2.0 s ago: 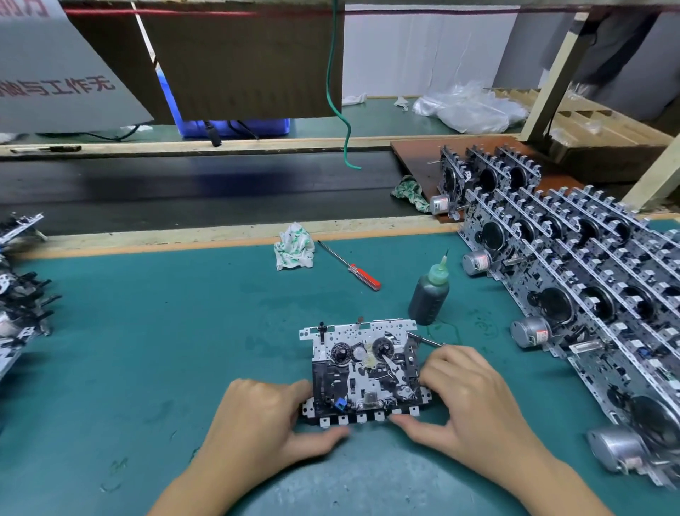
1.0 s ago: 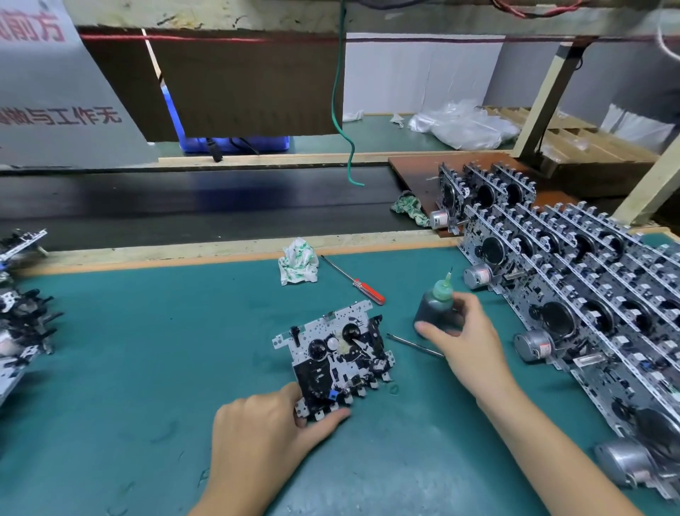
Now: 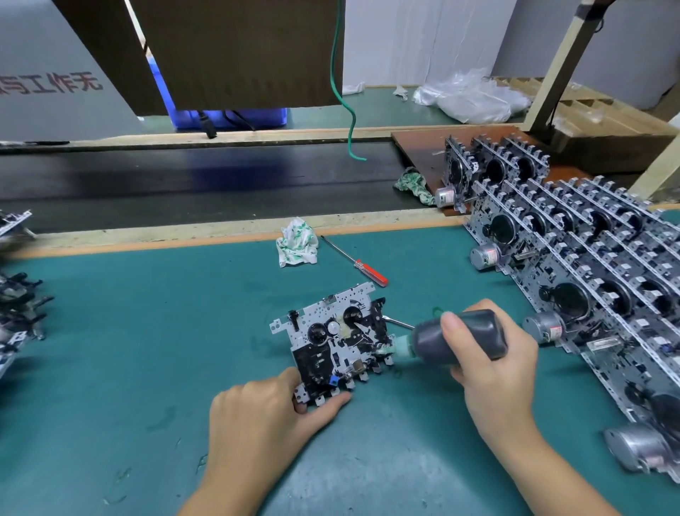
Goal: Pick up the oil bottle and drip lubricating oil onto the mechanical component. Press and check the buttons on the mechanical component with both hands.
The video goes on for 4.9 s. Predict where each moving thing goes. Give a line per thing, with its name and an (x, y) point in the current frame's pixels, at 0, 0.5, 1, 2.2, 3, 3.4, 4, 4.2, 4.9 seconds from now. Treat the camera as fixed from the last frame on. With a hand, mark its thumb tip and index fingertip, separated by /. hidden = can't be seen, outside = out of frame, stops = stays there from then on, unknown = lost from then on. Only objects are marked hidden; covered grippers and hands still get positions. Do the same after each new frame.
metal cassette mechanism with motor: (338, 345) (337, 345) (337, 346) (329, 318) (330, 368) (357, 381) (369, 373) stops
dark oil bottle with green nozzle: (452, 338) (443, 343) (442, 343) (453, 295) stops
left hand: (348, 390)/(289, 421) (349, 391)/(291, 420) (347, 393)/(291, 420) (335, 400)/(323, 401) (284, 302)/(278, 355) (352, 359)/(351, 324) (367, 340)/(383, 318) (365, 342)/(382, 309) (369, 340)/(390, 312)
right hand: (448, 318)/(459, 344) (436, 323)/(453, 351) (436, 321)/(454, 349) (439, 299)/(457, 280) (355, 369)/(361, 347) (371, 378)/(375, 336) (372, 369)/(370, 336) (374, 376)/(369, 335) (391, 376)/(385, 332)

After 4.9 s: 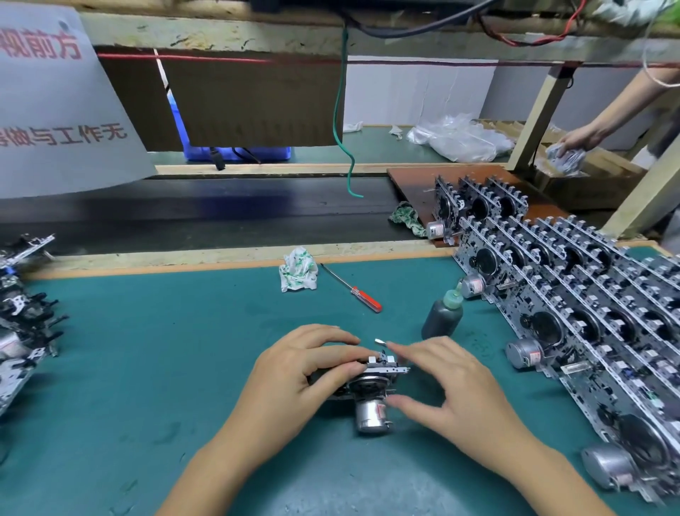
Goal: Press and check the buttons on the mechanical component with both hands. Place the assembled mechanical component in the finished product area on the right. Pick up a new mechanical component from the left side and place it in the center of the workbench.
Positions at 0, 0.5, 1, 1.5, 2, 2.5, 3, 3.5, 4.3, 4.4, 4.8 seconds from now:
metal cassette mechanism with motor: (367, 385) (362, 382) (364, 387) (356, 392) (632, 268) (663, 203) (618, 240) outside hidden hidden hidden
left hand: (363, 360)/(382, 335) (361, 360)/(380, 338) (364, 361)/(383, 339) (344, 358)/(339, 359) (656, 210)/(649, 205) (664, 162)/(665, 160) (599, 225)/(609, 219) (547, 261)/(546, 265) outside outside outside
right hand: (382, 395)/(378, 354) (359, 390)/(360, 361) (381, 402)/(390, 378) (354, 363)/(379, 359) (661, 221)/outside (670, 174)/outside (619, 222)/(640, 235) (563, 274)/(574, 272) outside outside outside

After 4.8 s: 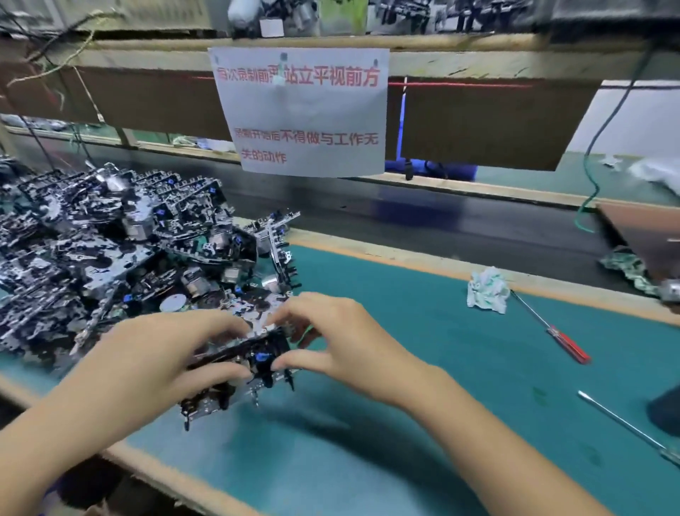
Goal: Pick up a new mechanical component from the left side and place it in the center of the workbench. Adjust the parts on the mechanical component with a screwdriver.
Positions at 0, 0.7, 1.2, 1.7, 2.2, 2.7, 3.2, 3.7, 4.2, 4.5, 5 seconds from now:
metal cassette mechanism with motor: (236, 367) (597, 442) (604, 452) (601, 452) (592, 450) (627, 435) (524, 394) (522, 410) (524, 412) stops
green-handled screwdriver: (644, 436) (644, 436) (644, 436) (644, 436) (644, 436) (644, 436) (600, 403) (639, 455) outside outside outside
left hand: (248, 364)/(249, 334) (630, 481)/(620, 481) outside/(588, 375) (574, 511)/(590, 386) outside/(584, 374) (587, 400)/(584, 412) (481, 316)/(572, 370) (495, 342)/(562, 397) (502, 345)/(561, 403) (498, 343)/(560, 398) (502, 345)/(567, 401)
right hand: (269, 361)/(267, 322) (639, 507)/(646, 481) outside outside outside/(585, 375) outside/(588, 447) (614, 393)/(604, 394) (598, 412)/(612, 448) (563, 429)/(611, 491) (568, 424)/(635, 497) (566, 427)/(648, 501)

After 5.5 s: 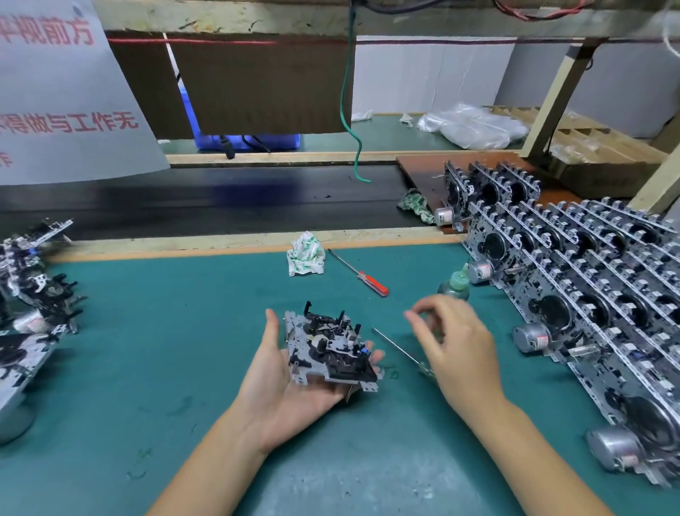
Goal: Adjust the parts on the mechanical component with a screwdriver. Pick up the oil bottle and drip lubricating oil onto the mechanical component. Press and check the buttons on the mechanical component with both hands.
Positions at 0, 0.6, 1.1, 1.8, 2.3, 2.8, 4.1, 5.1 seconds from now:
metal cassette mechanism with motor: (330, 351) (339, 369) (338, 367) (337, 368) (334, 368) (340, 384) (340, 330) (346, 356)
dark oil bottle with green nozzle: (455, 289) (450, 292) (447, 318) (442, 320) (443, 292) (440, 302) stops
left hand: (275, 303)/(353, 333) (318, 316)/(374, 341) (315, 316)/(374, 339) (313, 316)/(372, 341) (307, 317)/(366, 344) (335, 317)/(361, 348) (322, 331)/(334, 299) (315, 351)/(320, 317)
right hand: (407, 309)/(415, 313) (449, 292)/(442, 287) (444, 296)/(451, 319) (437, 299)/(433, 318) (422, 307)/(442, 290) (395, 357)/(400, 303) (367, 297)/(402, 338) (352, 361)/(356, 323)

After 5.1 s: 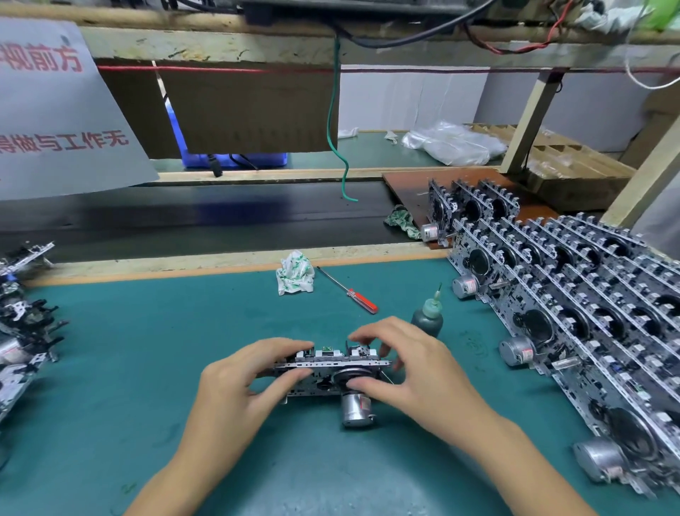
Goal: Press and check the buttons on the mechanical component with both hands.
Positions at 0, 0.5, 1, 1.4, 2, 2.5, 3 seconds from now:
metal cassette mechanism with motor: (338, 378) (339, 376) (339, 376) (338, 378) (338, 376) (440, 381) (572, 406)
left hand: (307, 374)/(311, 340) (309, 375)/(314, 341) (313, 372)/(310, 336) (303, 376)/(312, 343) (306, 373)/(314, 339) (426, 348)/(433, 331) (545, 361)/(562, 349)
right hand: (343, 383)/(347, 343) (341, 388)/(344, 345) (377, 384)/(376, 344) (360, 390)/(366, 336) (340, 382)/(345, 352) (456, 369)/(497, 382) (563, 391)/(641, 432)

